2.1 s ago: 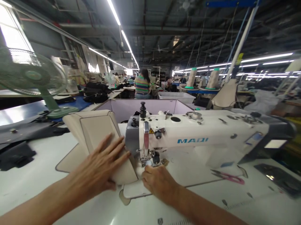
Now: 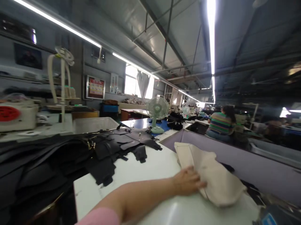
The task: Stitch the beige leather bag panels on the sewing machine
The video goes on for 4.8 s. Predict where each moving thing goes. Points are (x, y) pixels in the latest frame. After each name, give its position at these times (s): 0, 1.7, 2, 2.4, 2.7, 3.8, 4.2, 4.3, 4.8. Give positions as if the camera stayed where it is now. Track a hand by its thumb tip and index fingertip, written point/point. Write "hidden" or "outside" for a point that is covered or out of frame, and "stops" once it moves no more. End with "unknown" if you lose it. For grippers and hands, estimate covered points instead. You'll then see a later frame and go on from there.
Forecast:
beige leather bag panel with black lining and metal clasp: hidden hidden (154, 204) (145, 188) (152, 218) outside outside outside outside

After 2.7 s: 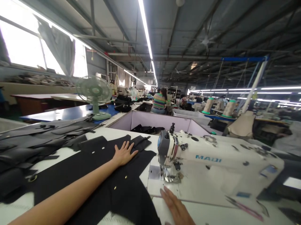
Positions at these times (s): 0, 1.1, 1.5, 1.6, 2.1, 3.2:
beige leather bag panel with black lining and metal clasp: (103, 181) (91, 194) (97, 199) (106, 204) (116, 181) hidden
left hand: (136, 151)/(133, 143) (138, 157)/(133, 148) (136, 162)/(133, 157) unknown

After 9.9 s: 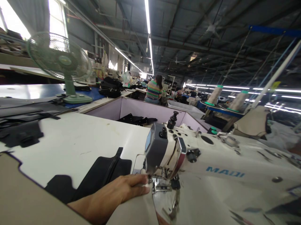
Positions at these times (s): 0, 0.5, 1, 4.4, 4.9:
beige leather bag panel with black lining and metal clasp: (75, 211) (58, 216) hidden (59, 209) (70, 191)
left hand: (150, 191)/(152, 188) (150, 208)/(151, 194) unknown

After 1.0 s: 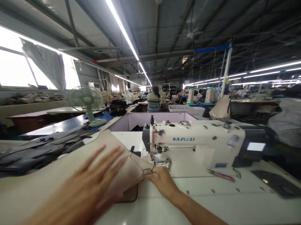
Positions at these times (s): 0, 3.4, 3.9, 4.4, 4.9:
beige leather bag panel with black lining and metal clasp: (87, 175) (108, 174) (111, 167) (111, 158) (111, 156)
right hand: (145, 174)/(144, 177) (162, 175)/(151, 162) (157, 173)/(151, 163) (158, 170)/(151, 165) (155, 168)/(153, 165)

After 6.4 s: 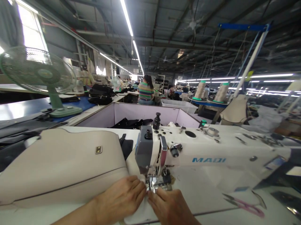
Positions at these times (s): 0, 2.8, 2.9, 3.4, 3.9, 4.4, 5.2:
beige leather bag panel with black lining and metal clasp: (75, 166) hidden hidden outside (66, 212) (69, 220) outside
right hand: (151, 195)/(149, 202) outside outside outside outside outside outside/(133, 211)

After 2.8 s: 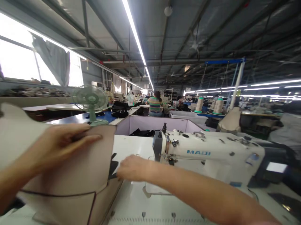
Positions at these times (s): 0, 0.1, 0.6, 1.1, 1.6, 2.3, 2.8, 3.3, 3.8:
beige leather bag panel with black lining and metal clasp: (66, 172) (75, 176) (123, 188) (118, 175) (119, 181) (111, 187) (111, 190) (112, 190) (114, 188)
right hand: (122, 182)/(122, 178) (134, 187)/(132, 189) (156, 208)/(157, 207) (149, 209)/(150, 208) (157, 195)/(153, 197) (156, 197)/(151, 187) (157, 201)/(152, 188) (156, 197)/(152, 181) (159, 195)/(157, 180)

